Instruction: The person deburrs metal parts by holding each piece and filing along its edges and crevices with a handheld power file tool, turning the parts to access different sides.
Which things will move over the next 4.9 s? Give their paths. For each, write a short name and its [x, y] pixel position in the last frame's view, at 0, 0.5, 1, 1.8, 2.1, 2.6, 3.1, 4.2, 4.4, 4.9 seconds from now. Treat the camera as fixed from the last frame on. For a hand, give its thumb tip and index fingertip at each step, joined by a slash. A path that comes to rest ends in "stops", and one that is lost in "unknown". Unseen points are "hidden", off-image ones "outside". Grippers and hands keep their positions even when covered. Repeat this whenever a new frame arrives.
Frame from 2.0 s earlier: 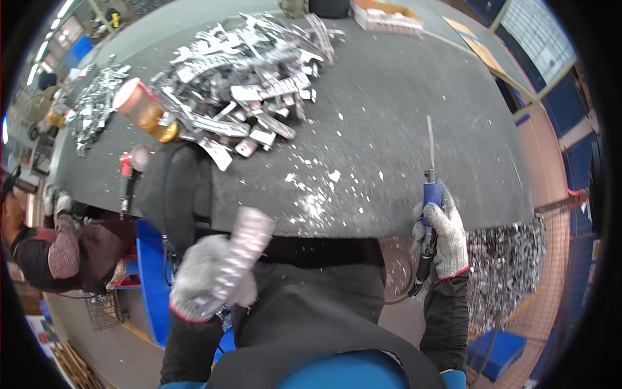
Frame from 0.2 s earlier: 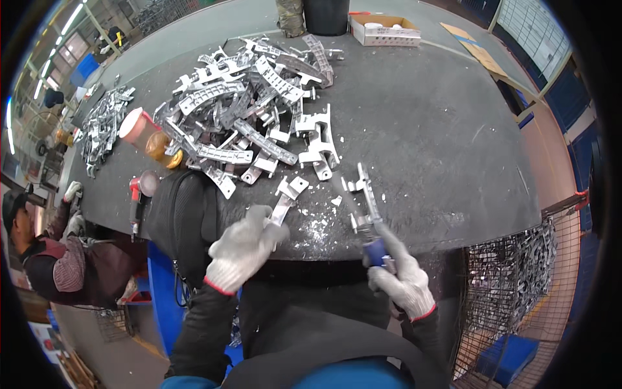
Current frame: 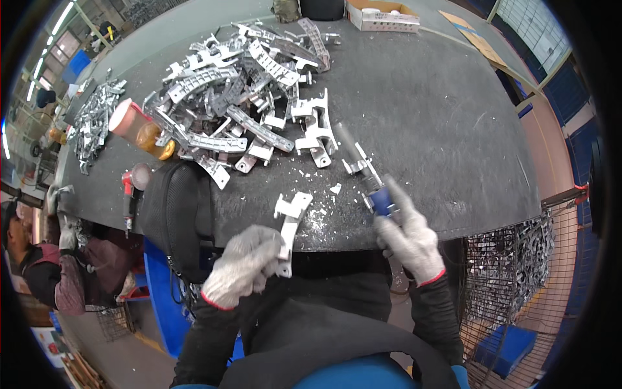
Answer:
blue power file tool: [379, 198] [349, 289] [373, 279] [385, 283] [385, 279] [388, 280] [382, 287] [388, 274] stops
curved metal hinge bracket: [289, 231] [290, 255] [285, 256] [290, 227] [290, 227] [291, 227] [290, 230] [312, 235] [309, 233] [294, 228]
left hand: [279, 241]/[277, 248] [281, 268]/[278, 283] [283, 249]/[264, 248] [288, 202]/[287, 196] [288, 202]/[287, 196] [289, 201]/[290, 194] [277, 212]/[295, 193] [298, 220]/[310, 199] [301, 211]/[307, 196] [285, 199]/[303, 186]
right hand: [380, 229]/[387, 190] [349, 306]/[354, 263] [373, 294]/[373, 252] [392, 301]/[379, 260] [395, 297]/[380, 256] [399, 297]/[381, 257] [386, 303]/[377, 266] [393, 287]/[384, 254] [390, 288]/[383, 252] [385, 292]/[396, 253]

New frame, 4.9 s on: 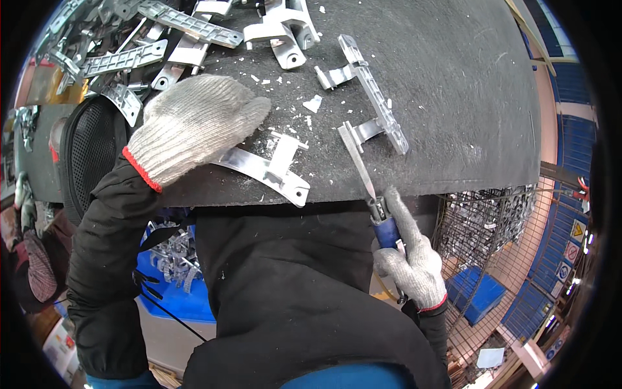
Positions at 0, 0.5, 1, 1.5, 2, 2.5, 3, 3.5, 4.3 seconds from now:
blue power file tool: [384, 227] [383, 230] [397, 234] [342, 224] [350, 272] [384, 253] [365, 253] [372, 253] [338, 251]
curved metal hinge bracket: [249, 165] [253, 162] [250, 159] [241, 163] [254, 165] [247, 181] [246, 187] [242, 182] [231, 191]
left hand: [233, 122]/[259, 101] [266, 75]/[238, 121] [258, 120]/[240, 129] [244, 142]/[254, 131] [235, 127]/[267, 122] [223, 199]/[208, 181] [224, 204]/[229, 165] [214, 186]/[219, 151] [207, 195]/[215, 161]
right hand: [376, 257]/[390, 199] [372, 259]/[388, 205] [388, 260]/[408, 199] [351, 261]/[337, 179] [353, 300]/[350, 227] [376, 271]/[393, 217] [364, 275]/[369, 223] [370, 274]/[367, 223] [346, 265]/[326, 225]

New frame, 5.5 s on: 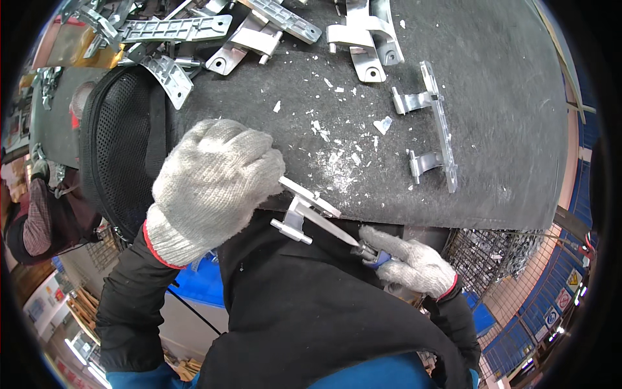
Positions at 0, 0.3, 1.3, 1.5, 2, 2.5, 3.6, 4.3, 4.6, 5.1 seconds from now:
blue power file tool: [376, 257] [383, 256] [358, 268] [360, 280] [382, 294] [359, 281] [358, 279] [383, 280] [364, 304] [365, 301]
curved metal hinge bracket: [294, 191] [288, 192] [281, 213] [279, 212] [263, 199] [267, 202] [272, 211] [280, 208] stops
left hand: [264, 192]/[279, 159] [262, 194]/[276, 160] [246, 211]/[268, 178] [247, 207]/[265, 179] [240, 217]/[249, 164] [245, 227]/[249, 202] [261, 232]/[257, 209] [254, 247]/[256, 211] [265, 250]/[262, 212] [271, 249]/[267, 209]
right hand: [378, 273]/[366, 232] [385, 275]/[375, 226] [360, 287]/[349, 243] [366, 294]/[350, 255] [380, 308]/[363, 273] [371, 293]/[344, 258] [360, 288]/[343, 260] [373, 298]/[387, 253] [363, 316]/[369, 277] [358, 316]/[354, 275]

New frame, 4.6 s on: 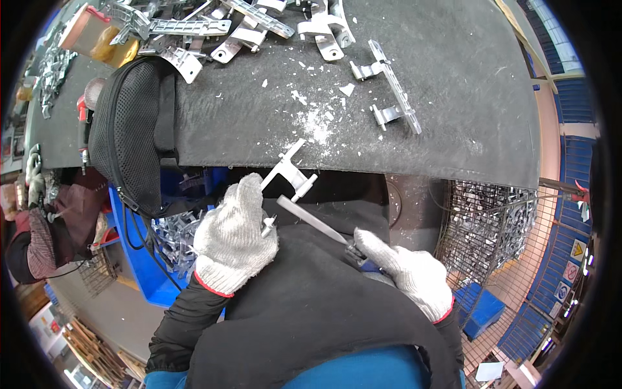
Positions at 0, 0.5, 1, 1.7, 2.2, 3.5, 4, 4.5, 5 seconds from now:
blue power file tool: [363, 262] [364, 268] [351, 263] [345, 258] [402, 229] [435, 232] [421, 233] [382, 276] [352, 286]
curved metal hinge bracket: [273, 175] [274, 177] [272, 178] [273, 178] [281, 133] [359, 118] [359, 131] [272, 156] [266, 160]
left hand: [260, 222]/[256, 177] [266, 222]/[260, 178] [266, 224]/[260, 178] [271, 217]/[265, 175] [275, 175]/[266, 104] [338, 132]/[374, 70] [337, 141]/[380, 70] [269, 204]/[262, 153] [271, 206]/[254, 167]
right hand: [365, 277]/[362, 231] [361, 282]/[349, 245] [360, 271]/[333, 253] [353, 270]/[326, 247] [400, 254]/[398, 199] [431, 253]/[442, 188] [421, 262]/[419, 196] [386, 303]/[370, 241] [359, 309]/[336, 251]

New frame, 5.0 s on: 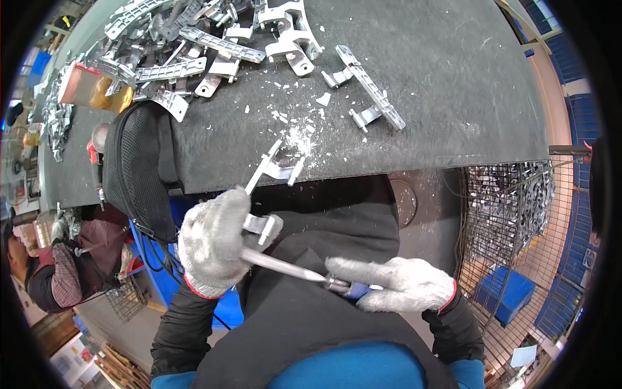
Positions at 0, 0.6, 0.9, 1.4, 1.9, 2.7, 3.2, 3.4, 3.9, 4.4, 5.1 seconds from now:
blue power file tool: [352, 289] [383, 237] [383, 253] [354, 242] [353, 248] [351, 236] [356, 233] [347, 230] [343, 211] [345, 205] [337, 220]
curved metal hinge bracket: [255, 182] [263, 151] [251, 162] [257, 164] [261, 166] [272, 171] [280, 178] [278, 177] [280, 178] [291, 165] [273, 148]
left hand: [268, 222]/[240, 190] [275, 135]/[277, 92] [248, 132]/[230, 114] [249, 136]/[230, 120] [249, 131]/[235, 117] [253, 128]/[246, 112] [263, 117]/[260, 106] [260, 125]/[259, 111] [259, 129]/[261, 118] [273, 120]/[266, 102] [282, 142]/[274, 144]
right hand: [360, 310]/[334, 257] [386, 259]/[394, 206] [382, 274]/[388, 219] [360, 262]/[349, 210] [360, 264]/[352, 212] [357, 252]/[348, 204] [356, 253]/[352, 198] [348, 248]/[343, 205] [355, 237]/[342, 209] [354, 244]/[352, 201] [341, 249]/[343, 199]

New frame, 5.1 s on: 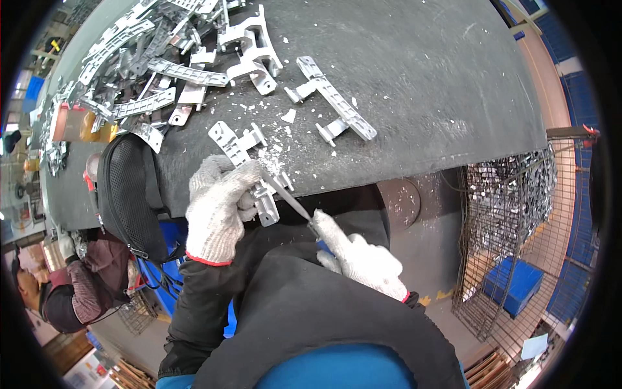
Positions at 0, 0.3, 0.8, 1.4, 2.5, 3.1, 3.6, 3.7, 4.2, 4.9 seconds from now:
blue power file tool: [317, 233] [325, 235] [369, 245] [357, 279] [342, 295] [327, 287] [334, 275] [336, 277] [314, 284] [325, 289]
curved metal hinge bracket: [245, 169] [251, 170] [270, 205] [267, 265] [261, 265] [271, 263] [262, 261] [257, 260] [252, 242] [251, 243]
left hand: [252, 164]/[247, 164] [258, 160]/[250, 165] [278, 218]/[281, 201] [278, 291]/[278, 275] [278, 282]/[285, 277] [289, 278]/[293, 269] [270, 275]/[280, 263] [265, 274]/[277, 267] [263, 251]/[263, 234] [246, 240]/[270, 236]
right hand: [324, 261]/[321, 213] [330, 262]/[330, 213] [361, 267]/[374, 211] [362, 294]/[346, 248] [338, 311]/[336, 270] [327, 300]/[325, 254] [335, 295]/[328, 248] [336, 296]/[335, 244] [317, 288]/[311, 252] [328, 293]/[318, 253]

